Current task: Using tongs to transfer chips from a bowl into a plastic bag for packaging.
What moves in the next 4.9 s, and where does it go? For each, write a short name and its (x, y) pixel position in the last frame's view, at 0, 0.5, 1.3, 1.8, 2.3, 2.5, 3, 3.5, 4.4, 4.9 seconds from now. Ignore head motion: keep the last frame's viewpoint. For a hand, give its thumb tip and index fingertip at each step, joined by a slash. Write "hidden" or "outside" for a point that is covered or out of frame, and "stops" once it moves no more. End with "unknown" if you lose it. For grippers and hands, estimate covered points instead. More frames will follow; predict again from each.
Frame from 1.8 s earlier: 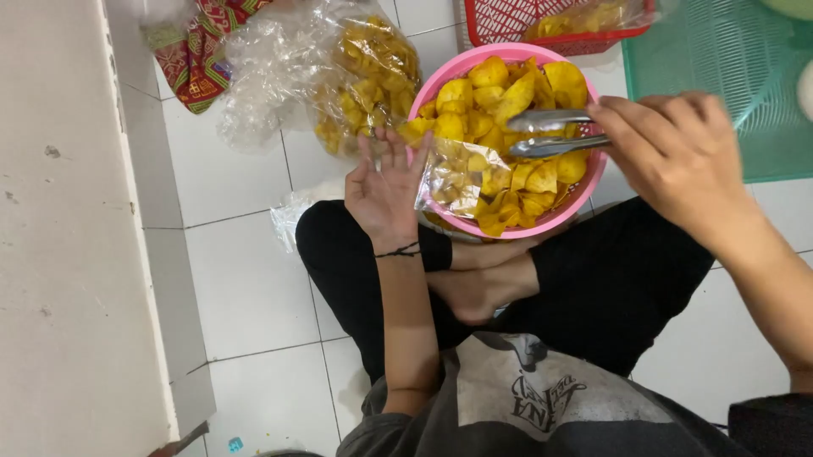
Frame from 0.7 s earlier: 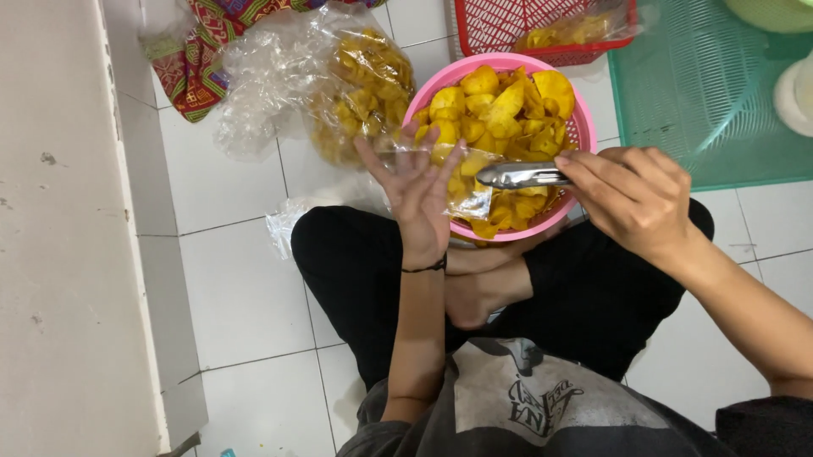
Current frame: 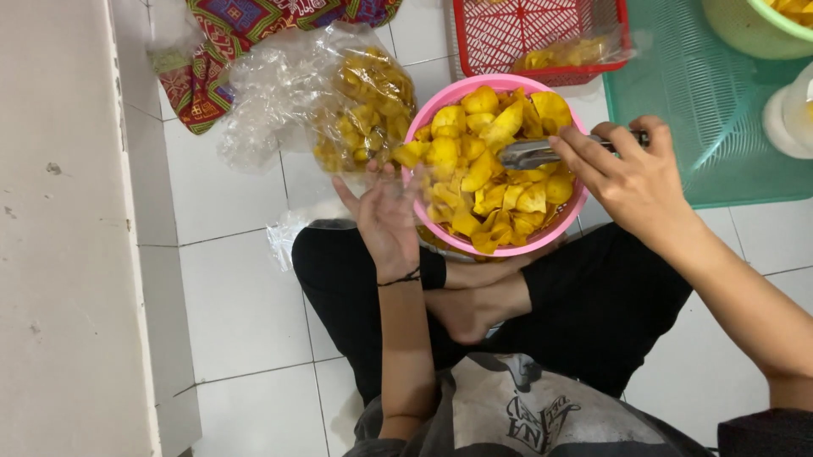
metal tongs: (553, 151) (583, 147) (555, 196) (539, 218) (527, 224) (529, 216) (534, 195) (528, 204) (567, 149) (587, 137)
narrow clear plastic bag: (409, 189) (412, 188) (425, 203) (414, 205) (413, 195) (421, 175) (453, 171) (465, 196) (420, 188) (420, 184)
long yellow chip: (479, 171) (500, 158) (465, 197) (454, 210) (453, 203) (451, 188) (454, 170) (445, 188) (389, 189) (389, 186)
left hand: (380, 189)/(336, 173) (381, 187)/(338, 171) (431, 183)/(370, 162) (421, 179)/(383, 162) (439, 178)/(402, 157) (446, 180)/(408, 156) (507, 192)/(473, 143) (440, 183)/(418, 149) (380, 186)/(353, 167) (377, 183)/(350, 163)
right hand: (580, 152)/(556, 128) (618, 134)/(603, 126) (586, 196)/(579, 184) (572, 225)/(558, 204) (558, 232)/(545, 208) (561, 226)/(549, 201) (563, 206)/(556, 184) (556, 212)/(546, 185) (599, 156)/(582, 129) (618, 135)/(605, 117)

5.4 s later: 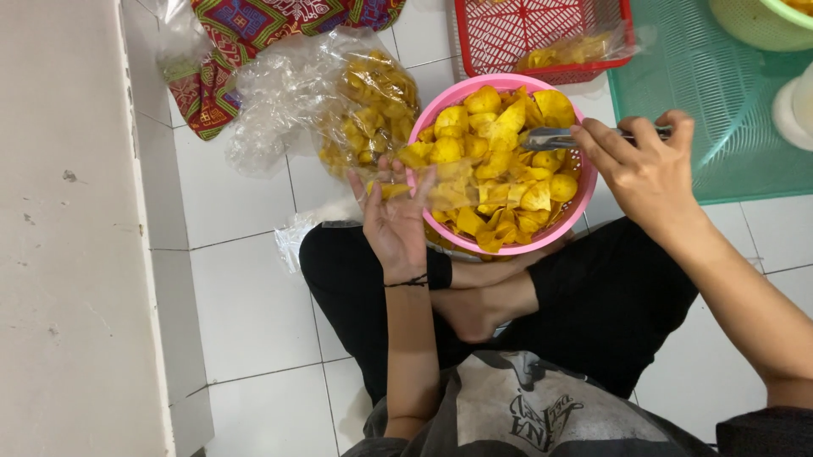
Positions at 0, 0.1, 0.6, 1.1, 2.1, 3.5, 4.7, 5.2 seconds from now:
metal tongs: (568, 138) (575, 134) (658, 137) (618, 180) (557, 185) (553, 187) (579, 102) (584, 107)
narrow clear plastic bag: (419, 188) (420, 187) (422, 184) (453, 191) (471, 190) (468, 189) (428, 181) (430, 180)
long yellow chip: (387, 190) (388, 190) (390, 185) (407, 186) (404, 187) (410, 181) (377, 190) (378, 189)
broad yellow chip: (507, 124) (511, 122) (545, 142) (514, 197) (474, 192) (445, 195) (403, 194) (404, 193)
left hand: (376, 186)/(349, 165) (375, 186)/(349, 166) (379, 183)/(352, 159) (391, 185)/(369, 155) (436, 185)/(407, 150) (419, 189)/(383, 161) (374, 192)/(348, 177) (376, 193)/(348, 175)
right hand: (593, 140)/(577, 119) (601, 134)/(587, 116) (680, 153)/(684, 118) (652, 198)/(641, 169) (598, 179)/(582, 164) (583, 191)/(575, 165) (602, 95)/(582, 85) (609, 94)/(595, 90)

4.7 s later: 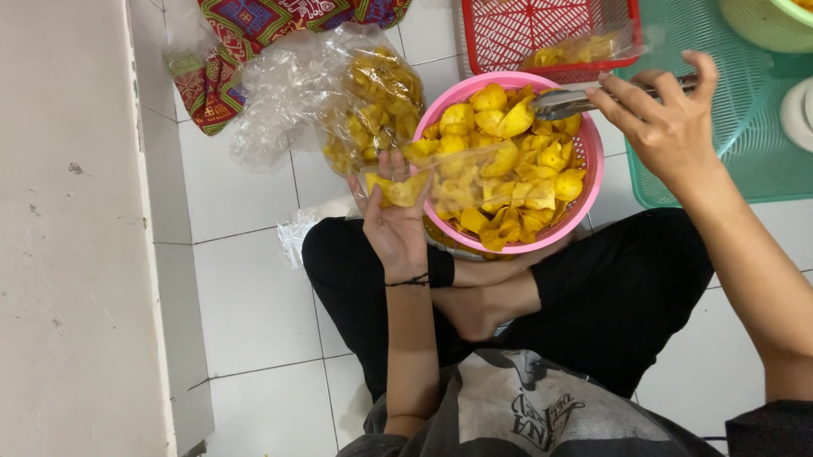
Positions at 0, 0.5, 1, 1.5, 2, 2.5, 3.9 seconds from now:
metal tongs: (584, 99) (589, 104) (663, 101) (610, 161) (560, 183) (634, 150) (580, 185)
narrow clear plastic bag: (432, 178) (433, 177) (427, 170) (449, 170) (488, 181) (458, 178) (488, 188)
long yellow chip: (380, 187) (381, 185) (367, 189) (378, 187) (419, 182) (390, 184) (414, 177)
pointed yellow chip: (516, 118) (519, 118) (562, 101) (517, 159) (470, 185) (435, 181) hidden
oblong yellow chip: hidden hidden hidden hidden hidden (530, 138) (478, 191)
left hand: (378, 188)/(351, 173) (379, 189)/(351, 171) (373, 190)/(336, 180) (388, 189)/(351, 175) (437, 189)/(392, 165) (402, 189)/(362, 173) (416, 184)/(389, 161)
right hand: (608, 92)/(588, 82) (615, 91)/(601, 87) (696, 103)/(695, 90) (639, 159)/(640, 146) (592, 190)/(580, 166) (678, 159)/(672, 135) (622, 179)/(608, 169)

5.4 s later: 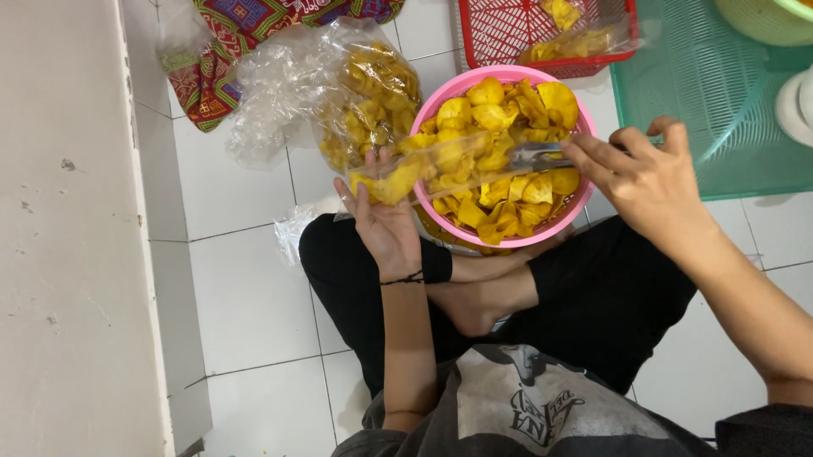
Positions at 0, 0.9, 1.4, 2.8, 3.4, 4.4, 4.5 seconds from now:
metal tongs: (556, 155) (683, 154) (611, 185) (557, 195) (603, 182) (560, 196) (552, 195)
narrow clear plastic bag: (429, 168) (435, 168) (460, 175) (484, 182) (466, 174) (490, 188) (497, 188)
long yellow chip: (362, 184) (362, 182) (380, 182) (408, 171) (395, 172) hidden hidden
wavy yellow chip: hidden (578, 129) (521, 168) (461, 190) hidden hidden hidden
broad yellow chip: hidden hidden hidden hidden (508, 174) (473, 189) (469, 188)
left hand: (363, 186)/(334, 175) (365, 187)/(333, 173) (389, 188)/(352, 172) (425, 181)/(393, 156) (402, 181)/(374, 162) (429, 180)/(406, 152) (441, 180)/(418, 149)
right hand: (590, 157)/(567, 133) (714, 169)/(717, 141) (655, 182)/(644, 172) (596, 188)/(576, 184) (647, 173)/(633, 173) (596, 196)/(580, 189) (588, 196)/(575, 187)

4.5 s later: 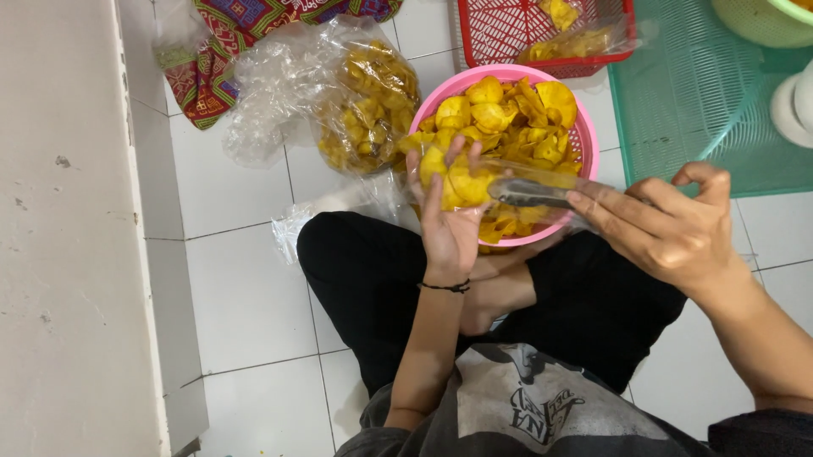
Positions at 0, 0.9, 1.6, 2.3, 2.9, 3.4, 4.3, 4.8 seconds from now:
metal tongs: (550, 194) (675, 141) (572, 164) (711, 137) (659, 172) (600, 174) (603, 193) (598, 185)
narrow clear plastic bag: (495, 187) (463, 149) (452, 152) (442, 150) (465, 160) (496, 168) (443, 144) (444, 148)
curled yellow chip: hidden hidden hidden (597, 99) (548, 166) (485, 174) (421, 156) (422, 160)
left hand: (439, 178)/(416, 147) (403, 177)/(364, 148) (394, 180)/(351, 153) (382, 178)/(336, 157) (408, 179)/(362, 151) (451, 180)/(410, 143) (392, 175)/(349, 150) (394, 178)/(351, 153)
right hand: (587, 195)/(573, 186) (696, 170)/(713, 127) (590, 169)/(583, 145) (724, 161)/(741, 124) (674, 195)/(679, 171) (614, 194)/(615, 171) (638, 204)/(622, 177) (631, 188)/(617, 171)

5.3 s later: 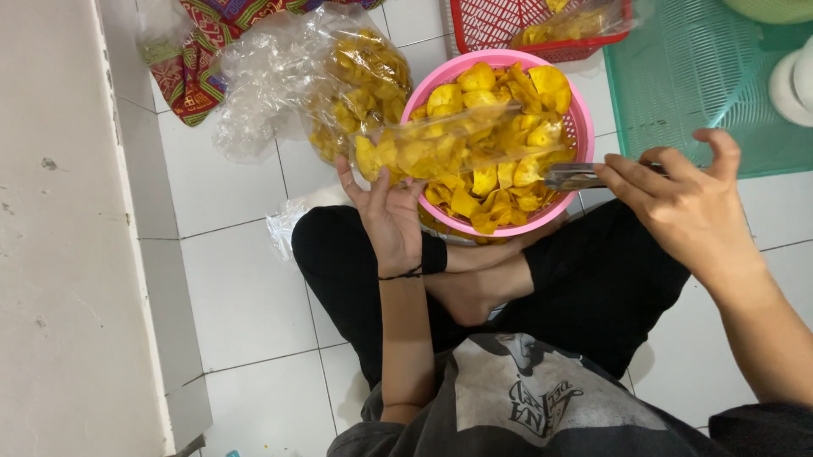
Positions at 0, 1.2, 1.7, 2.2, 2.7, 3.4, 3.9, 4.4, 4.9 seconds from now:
metal tongs: (594, 175) (594, 158) (583, 159) (608, 144) (667, 135) (564, 149) (659, 119) (600, 155) (634, 133)
narrow clear plastic bag: (438, 143) (440, 146) (439, 148) (440, 147) (446, 149) (491, 161) (439, 146) stops
round yellow chip: hidden hidden hidden (520, 161) (556, 150) (478, 170) (418, 157) stops
left hand: (387, 175)/(343, 152) (388, 175)/(344, 153) (388, 177)/(344, 155) (382, 176)/(340, 156) (384, 179)/(348, 151) (434, 179)/(401, 145) (380, 179)/(344, 155) stops
right hand: (627, 184)/(602, 160) (627, 153)/(612, 146) (611, 158)/(588, 141) (640, 133)/(635, 130) (698, 141)/(702, 123) (600, 143)/(588, 138) (679, 138)/(685, 103) (608, 169)/(613, 143) (643, 147)/(654, 128)

